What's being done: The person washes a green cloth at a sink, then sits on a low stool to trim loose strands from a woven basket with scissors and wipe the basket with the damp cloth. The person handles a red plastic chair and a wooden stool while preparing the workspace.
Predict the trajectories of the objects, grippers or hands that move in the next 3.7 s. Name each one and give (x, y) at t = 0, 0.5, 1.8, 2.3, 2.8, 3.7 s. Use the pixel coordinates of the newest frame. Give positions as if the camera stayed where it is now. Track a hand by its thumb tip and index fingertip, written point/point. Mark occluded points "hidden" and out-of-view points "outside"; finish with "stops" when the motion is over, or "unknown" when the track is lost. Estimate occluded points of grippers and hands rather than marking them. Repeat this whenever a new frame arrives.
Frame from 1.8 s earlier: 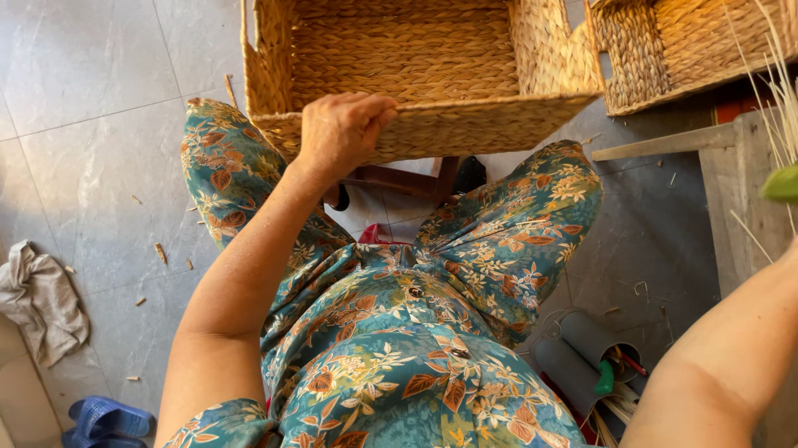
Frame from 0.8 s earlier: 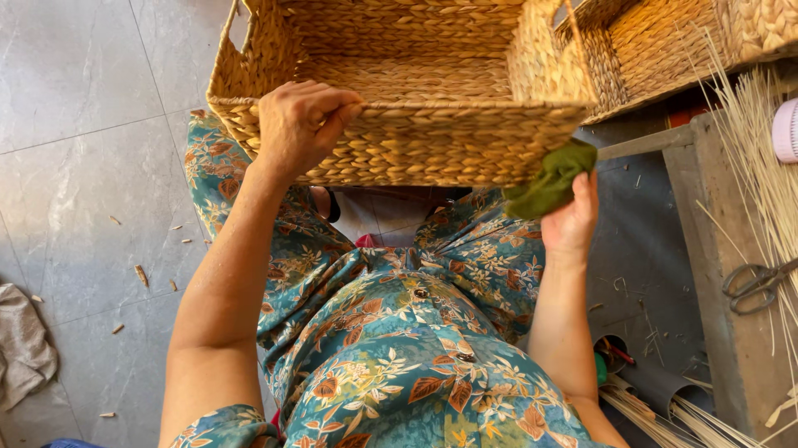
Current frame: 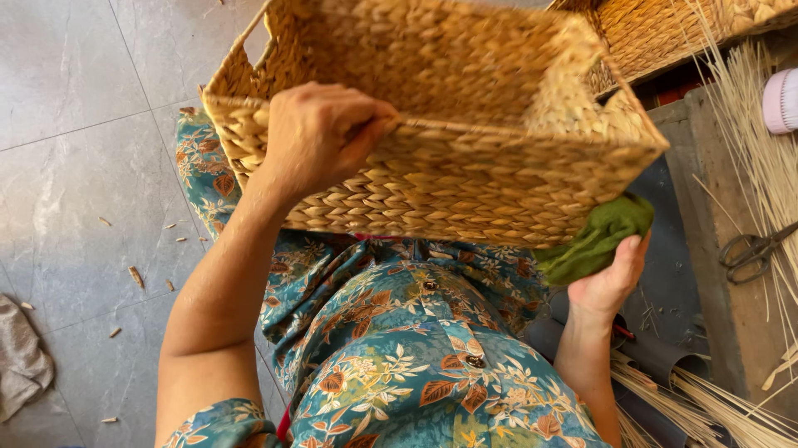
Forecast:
woven rectangular basket: (424, 124) (430, 132) (444, 139) (444, 143) (464, 143) (444, 142)
green cloth: (596, 239) (588, 196) (427, 111) (550, 124) (347, 94) (383, 103)
right hand: (631, 239)/(626, 203) (605, 195)/(613, 173) (439, 145)/(434, 121) (531, 155)/(561, 124) (352, 153)/(335, 125) (351, 151)/(360, 124)

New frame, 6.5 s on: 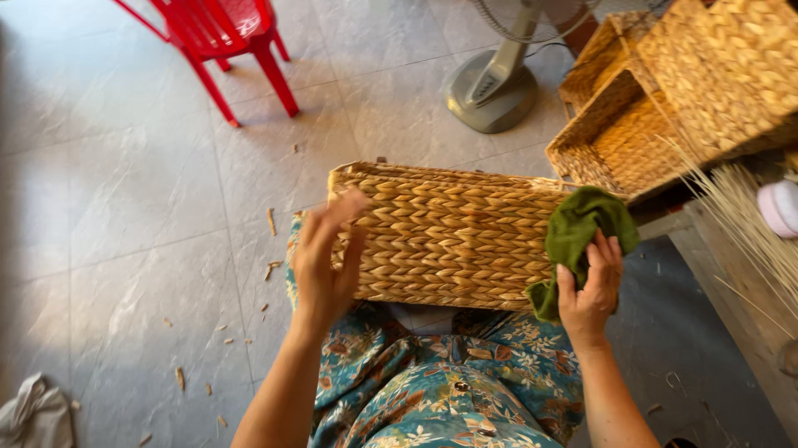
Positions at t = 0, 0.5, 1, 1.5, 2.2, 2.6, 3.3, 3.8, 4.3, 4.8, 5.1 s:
woven rectangular basket: (461, 239) (479, 234) (468, 236) (452, 239) (450, 235) (482, 232) (475, 224) (482, 234) (488, 240) (458, 239) (454, 238)
green cloth: (581, 239) (442, 240) (494, 250) (485, 217) (593, 224) (374, 193) (518, 236) (411, 261) (501, 287) (416, 280) (603, 289)
left hand: (362, 240)/(359, 214) (330, 219)/(331, 192) (325, 224)/(325, 196) (317, 225)/(321, 200) (321, 224)/(324, 199) (328, 222)/(333, 195) (335, 222)/(340, 193) (332, 224)/(343, 198) (331, 229)/(341, 208) (313, 230)/(328, 220) (314, 227)/(332, 214)
right hand: (561, 264)/(587, 243) (422, 277)/(423, 254) (505, 284)/(501, 258) (445, 252)/(458, 227) (549, 245)/(572, 219) (352, 237)/(343, 206) (491, 279)/(495, 252) (423, 314)/(404, 289) (482, 335)/(476, 305) (427, 318)/(413, 304) (582, 314)/(595, 294)

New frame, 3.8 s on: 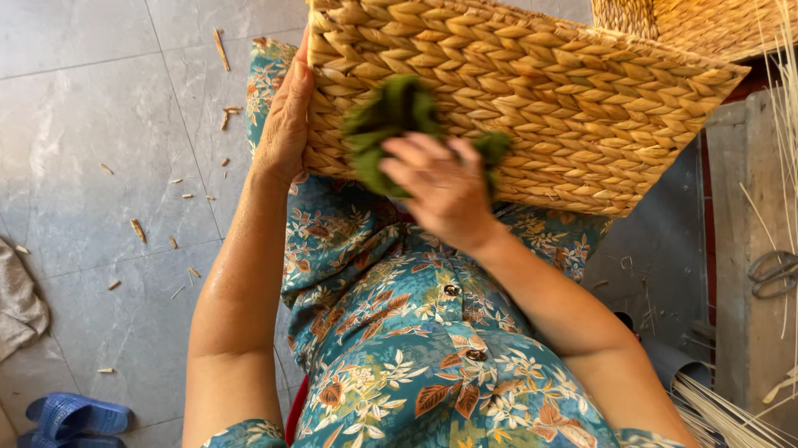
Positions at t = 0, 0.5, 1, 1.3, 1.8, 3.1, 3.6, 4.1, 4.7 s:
woven rectangular basket: (505, 106) (506, 113) (462, 104) (459, 105) (451, 104) (463, 116) (467, 111) (468, 105) (530, 98)
green cloth: (405, 131) (505, 173) (397, 156) (609, 187) (496, 149) (642, 169) (613, 143) (547, 136) (440, 107)
left hand: (300, 65)/(317, 24) (299, 73)/(312, 41) (273, 70)/(295, 58) (274, 67)/(299, 48) (262, 63)/(280, 48) (287, 73)/(302, 44) (290, 55)/(302, 44) (284, 45)/(293, 39) (342, 57)/(339, 23)
right hand: (412, 197)/(394, 167) (472, 222)/(475, 192) (417, 201)/(403, 186) (586, 211)/(611, 192) (488, 187)/(509, 161) (662, 158)/(701, 145) (576, 163)/(627, 139) (530, 163)/(556, 128) (413, 136)/(416, 97)

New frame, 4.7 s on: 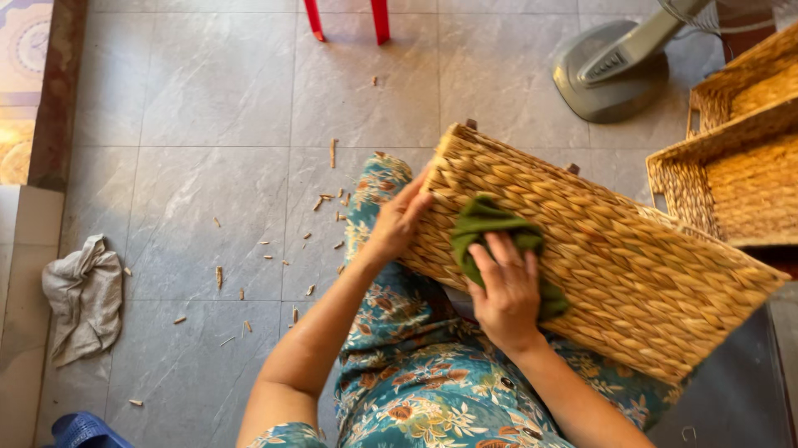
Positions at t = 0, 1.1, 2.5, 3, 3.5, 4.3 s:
woven rectangular basket: (580, 255) (546, 249) (539, 237) (536, 245) (544, 253) (545, 259)
green cloth: (499, 246) (626, 282) outside outside stops
metal scissors: outside outside outside outside outside (606, 367)
left hand: (427, 197)/(430, 172) (403, 196)/(412, 179) (448, 236)/(462, 234) (508, 316)/(529, 299) (526, 321)/(540, 310) (555, 309)/(557, 303)
right hand: (473, 269)/(481, 242) (593, 313)/(617, 293) outside outside outside (605, 405)/(639, 366)

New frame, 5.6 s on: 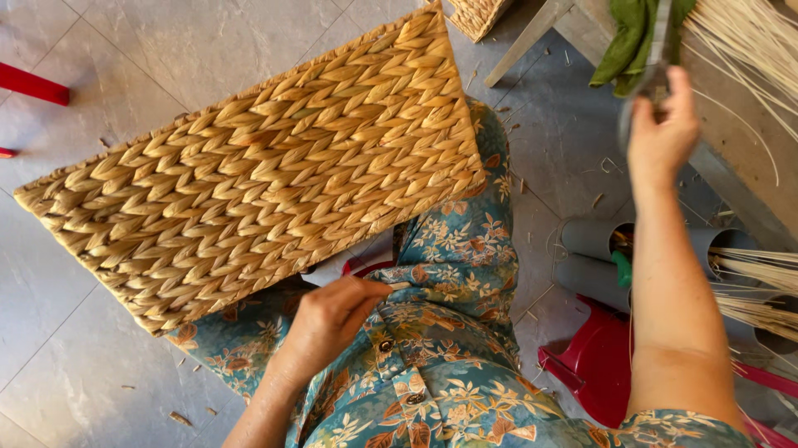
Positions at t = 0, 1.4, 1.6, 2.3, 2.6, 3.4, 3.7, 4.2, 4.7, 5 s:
woven rectangular basket: (268, 174) (311, 162) (315, 152) (325, 141) (320, 145) (326, 149) (317, 155) (330, 148) (332, 151) (338, 141)
green cloth: (633, 44) (632, 61) (416, 98) (217, 242) (423, 137) (320, 107) (461, 80) (217, 262) (443, 154) (289, 222)
metal scissors: (651, 77) hidden (687, 137) stops
left hand: (380, 299)/(384, 287) (128, 269)/(107, 235) (140, 265)/(113, 229) (143, 266)/(133, 225) (148, 270)/(138, 228) (165, 263)/(139, 232) (160, 268)/(138, 232) (146, 275)/(135, 227) (155, 277)/(141, 235) (166, 275)/(155, 237)
right hand: (645, 102)/(672, 64) (628, 54)/(629, 19) (442, 158)/(423, 119) (273, 281)/(218, 283) (433, 173)/(434, 144) (374, 101)/(339, 78) (488, 94)/(488, 64) (244, 311)/(207, 317) (463, 197)/(446, 175) (305, 288)/(261, 268)

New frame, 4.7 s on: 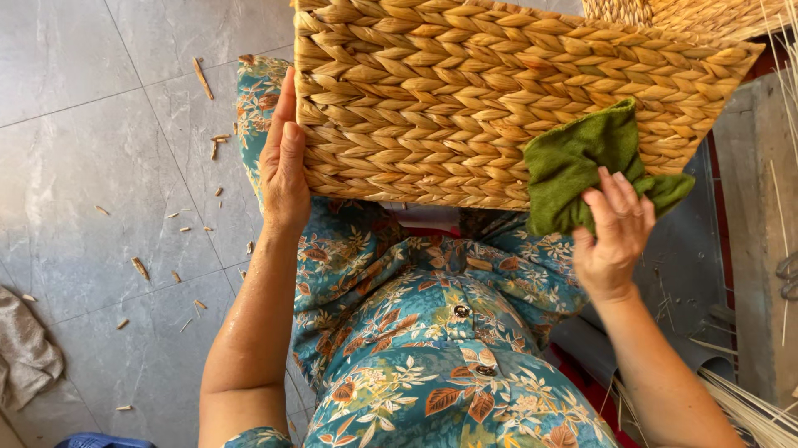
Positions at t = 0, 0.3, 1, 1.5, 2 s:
woven rectangular basket: (505, 106) (502, 100) (498, 108) (483, 106) (503, 100)
green cloth: (592, 168) (420, 147) (658, 152) (441, 76) (594, 81)
right hand: (575, 215)/(581, 189) (393, 215)/(383, 175) (641, 178)/(660, 150) (434, 109)/(424, 53) (543, 106)/(595, 41)

